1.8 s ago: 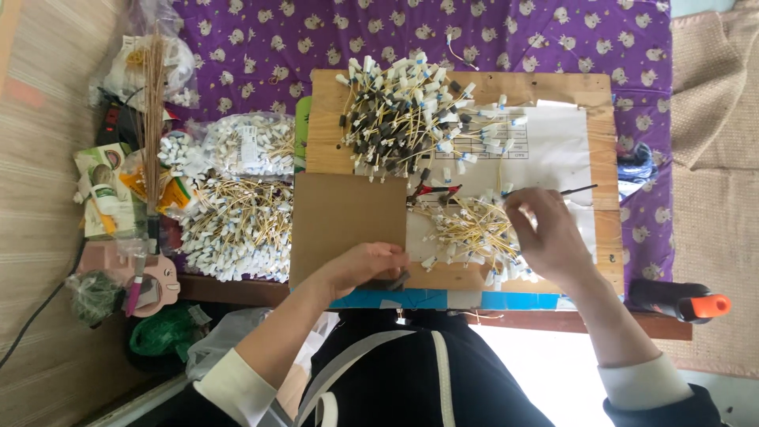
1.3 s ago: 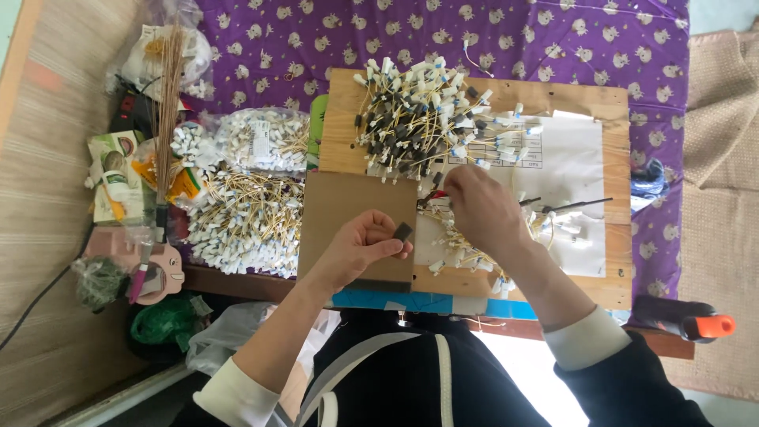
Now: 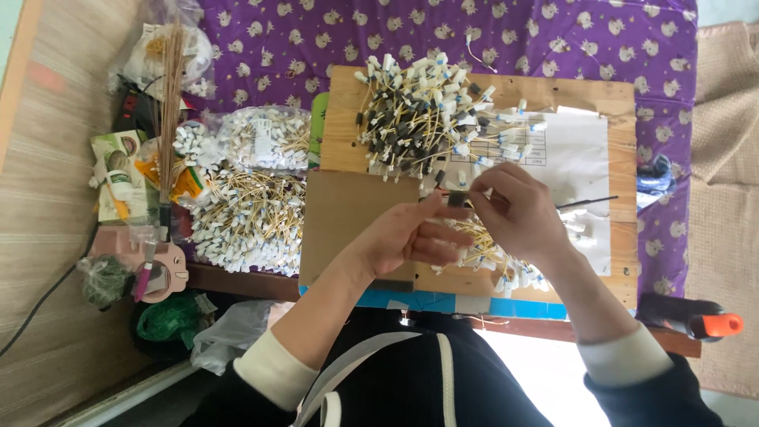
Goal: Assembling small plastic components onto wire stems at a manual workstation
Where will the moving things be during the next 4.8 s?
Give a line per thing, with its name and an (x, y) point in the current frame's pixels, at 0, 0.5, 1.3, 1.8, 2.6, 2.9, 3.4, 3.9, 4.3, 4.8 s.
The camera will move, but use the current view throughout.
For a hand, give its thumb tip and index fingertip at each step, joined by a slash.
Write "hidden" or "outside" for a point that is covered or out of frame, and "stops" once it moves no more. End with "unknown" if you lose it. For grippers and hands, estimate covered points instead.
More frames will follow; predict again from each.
small dark foam piece: (457, 199) (471, 212) (478, 213) hidden hidden hidden hidden hidden hidden hidden
small dark foam piece: hidden hidden hidden hidden hidden hidden (330, 288) (394, 229) (452, 200) (453, 201)
yellow wire with white connectors: (463, 196) (469, 210) (478, 213) (468, 214) hidden hidden hidden hidden hidden hidden
yellow wire with white connectors: hidden hidden hidden hidden hidden (509, 208) (470, 197) (456, 192) stops
left hand: (439, 192)/(470, 214) (486, 229)/(475, 185) (476, 224)/(483, 172) (473, 219)/(495, 212) (329, 285)/(338, 278) (327, 290)/(333, 292) (319, 295)/(333, 301) (397, 243)/(387, 211) (454, 213)/(430, 193) (452, 209)/(426, 201)
right hand: (471, 192)/(473, 191) (492, 214)/(490, 213) (493, 222)/(488, 225) (511, 213)/(493, 214) (494, 206)/(492, 211) (499, 201)/(498, 199) (474, 193)/(468, 194) (467, 192)/(463, 187) stops

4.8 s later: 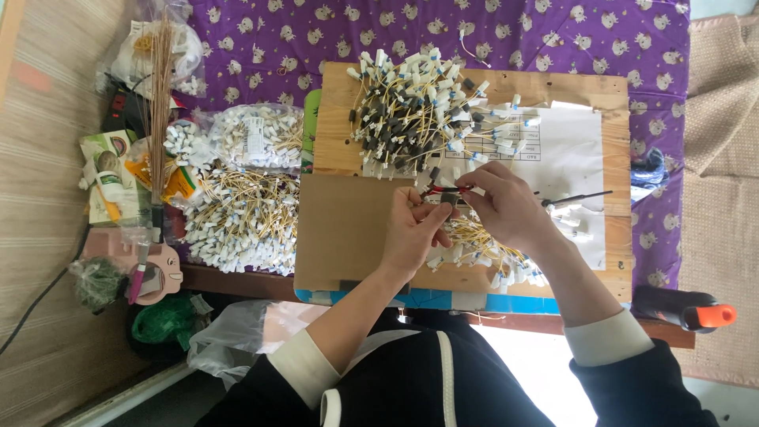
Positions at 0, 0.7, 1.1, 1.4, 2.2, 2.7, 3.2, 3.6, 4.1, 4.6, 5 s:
small dark foam piece: (448, 199) (450, 200) (466, 192) (472, 214) (483, 221) hidden hidden hidden hidden hidden hidden
small dark foam piece: (351, 285) (351, 285) (351, 285) (351, 285) (351, 285) (351, 285) (351, 285) (351, 285) (349, 296) (367, 254) (448, 203)
yellow wire with white connectors: (451, 193) (456, 194) (469, 202) (473, 209) (477, 219) hidden hidden hidden hidden hidden hidden
yellow wire with white connectors: hidden hidden hidden hidden hidden hidden (556, 222) (503, 210) (463, 196) (447, 193) (450, 193)
left hand: (448, 207)/(422, 199) (450, 205)/(442, 221) (442, 170)/(473, 192) (474, 221)/(479, 195) (480, 241)/(483, 166) (427, 131)/(415, 101) (341, 287)/(348, 282) (337, 292)/(341, 301) (332, 308)/(348, 315) (368, 269)/(368, 244) (447, 214)/(445, 206)
right hand: (468, 191)/(461, 185) (468, 187)/(465, 186) (482, 203)/(477, 203) (491, 209)/(489, 208) (498, 223)/(492, 229) (561, 212)/(550, 216) (535, 218)/(537, 211) (481, 210)/(478, 204) (469, 194)/(465, 191) (449, 190)/(446, 189) (472, 192)/(464, 180)

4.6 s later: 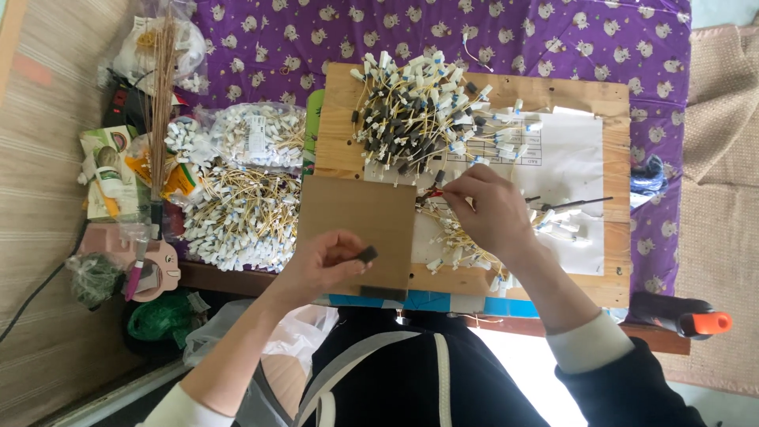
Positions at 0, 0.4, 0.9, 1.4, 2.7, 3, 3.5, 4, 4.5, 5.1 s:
small dark foam piece: (366, 255) (448, 205) (453, 208) (458, 198) hidden hidden hidden hidden hidden hidden
small dark foam piece: (371, 292) (371, 292) (371, 292) (371, 292) (371, 292) (371, 292) (371, 292) (373, 297) (399, 253) (440, 227)
yellow wire with white connectors: (447, 196) (451, 196) (454, 196) (463, 204) (442, 204) hidden hidden hidden hidden hidden
yellow wire with white connectors: hidden hidden hidden hidden hidden hidden (526, 233) (499, 209) (449, 198) (447, 196)
left hand: (368, 270)/(367, 245) (447, 216)/(445, 209) (458, 196)/(450, 202) (426, 173)/(469, 196) (455, 208)/(460, 206) (401, 188)/(396, 169) (365, 298)/(378, 293) (359, 301)/(368, 311) (400, 269)/(397, 236) (442, 236)/(443, 225)
right hand: (450, 193)/(447, 191) (473, 195)/(464, 183) (472, 199)/(464, 189) (474, 208)/(469, 207) (491, 225)/(480, 222) (536, 237)/(535, 232) (521, 244)/(524, 243) (496, 213)/(501, 210) (463, 194)/(464, 192) (460, 193)/(458, 191)

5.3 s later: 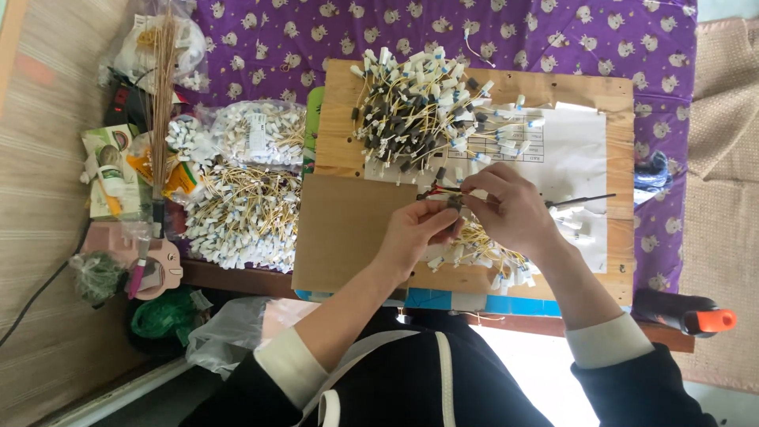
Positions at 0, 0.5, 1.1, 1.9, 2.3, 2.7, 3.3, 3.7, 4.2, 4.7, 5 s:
small dark foam piece: (454, 203) (456, 206) (454, 207) (457, 202) (465, 219) (464, 224) (475, 237) hidden hidden hidden hidden
yellow wire with white connectors: (451, 195) (452, 195) (450, 195) (458, 199) (458, 215) (455, 225) (471, 234) hidden hidden hidden hidden
yellow wire with white connectors: hidden hidden hidden hidden hidden hidden hidden hidden hidden (528, 216) (541, 198)
left hand: (458, 214)/(458, 209) (463, 198)/(458, 200) (458, 195)/(455, 201) (429, 176)/(468, 204) (472, 236)/(469, 196) (439, 198)/(457, 185) (476, 248)/(488, 214) (449, 165)/(456, 157) (392, 291)/(393, 286) (387, 309)/(385, 311) (388, 310)/(393, 300)
right hand: (468, 194)/(465, 189) (472, 196)/(465, 188) (472, 195)/(465, 189) (475, 194)/(472, 195) (481, 213)/(480, 214) (478, 227)/(474, 229) (485, 233)/(471, 240) (545, 207)/(536, 197) (480, 219)/(483, 218) (514, 202)/(513, 201) (556, 191)/(567, 148)

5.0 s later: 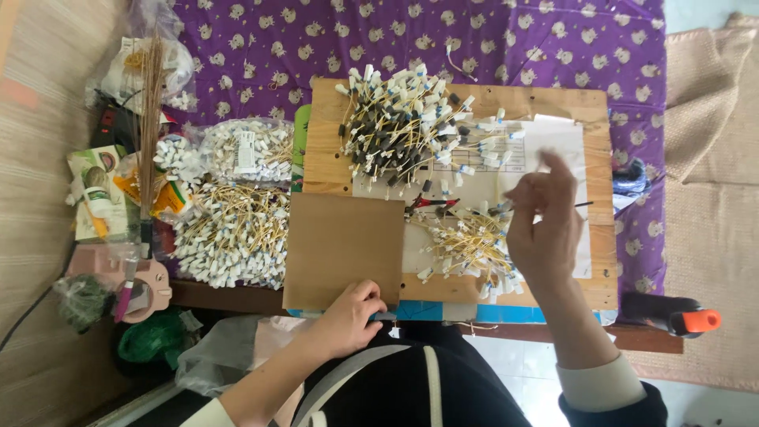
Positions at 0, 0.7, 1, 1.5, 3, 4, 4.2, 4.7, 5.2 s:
brown backing sheet: (344, 255) (342, 253) (342, 254) (340, 254) (354, 266) stops
small dark foam piece: (383, 316) (377, 320) (374, 321) (366, 298) (437, 218) (450, 212) (451, 229) (453, 229) hidden
yellow wire with white connectors: (519, 206) (442, 202) (443, 200) (428, 203) (436, 206) (446, 215) (444, 221) (443, 225) hidden
left hand: (380, 322)/(384, 312) (383, 325)/(381, 318) (386, 330)/(386, 325) (376, 310)/(374, 285) (439, 209)/(414, 216) (413, 176)/(449, 202) (448, 235)/(454, 208) (420, 186)/(444, 192) (424, 160)/(426, 152)
right hand: (534, 199)/(541, 158) (457, 199)/(449, 195) (450, 196)/(444, 196) (438, 203)/(437, 203) (450, 211)/(446, 200) (462, 220)/(461, 221) (467, 219)/(463, 222) (468, 229)/(460, 232) (480, 210)/(495, 172)

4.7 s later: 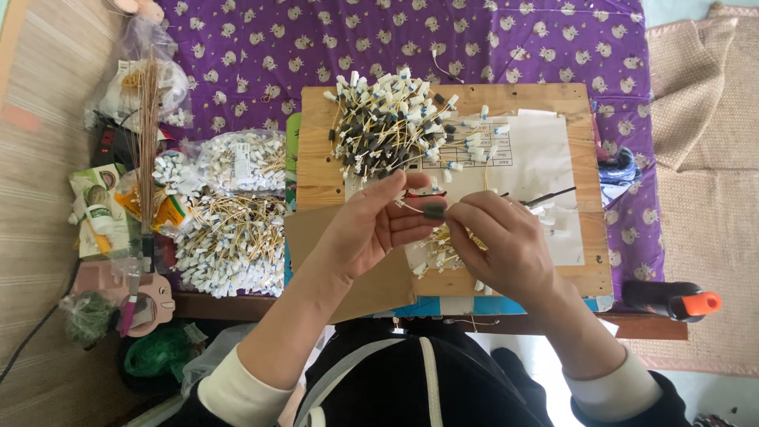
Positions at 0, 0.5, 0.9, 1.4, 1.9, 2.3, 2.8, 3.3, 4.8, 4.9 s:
brown backing sheet: (350, 261) (350, 261) (351, 263) (201, 292) (228, 288) stops
large black foam sheet: hidden hidden hidden hidden hidden hidden hidden (681, 299) (322, 268) (322, 268)
left hand: (403, 175)/(428, 182) (407, 152)/(409, 145) (318, 244)/(289, 222) (146, 313)/(133, 306) (221, 311)/(211, 320) (244, 304)/(238, 309) (270, 275)/(269, 266) (561, 330)/(558, 205) (315, 203)/(315, 197) (315, 201)/(321, 186)
right hand: (452, 214)/(443, 217) (462, 195)/(475, 158) (490, 257)/(486, 247) (455, 341)/(448, 333) (412, 290)/(415, 276) (391, 281)/(395, 270) (509, 331)/(509, 322) outside (378, 271)/(385, 244) (382, 273)/(389, 245)

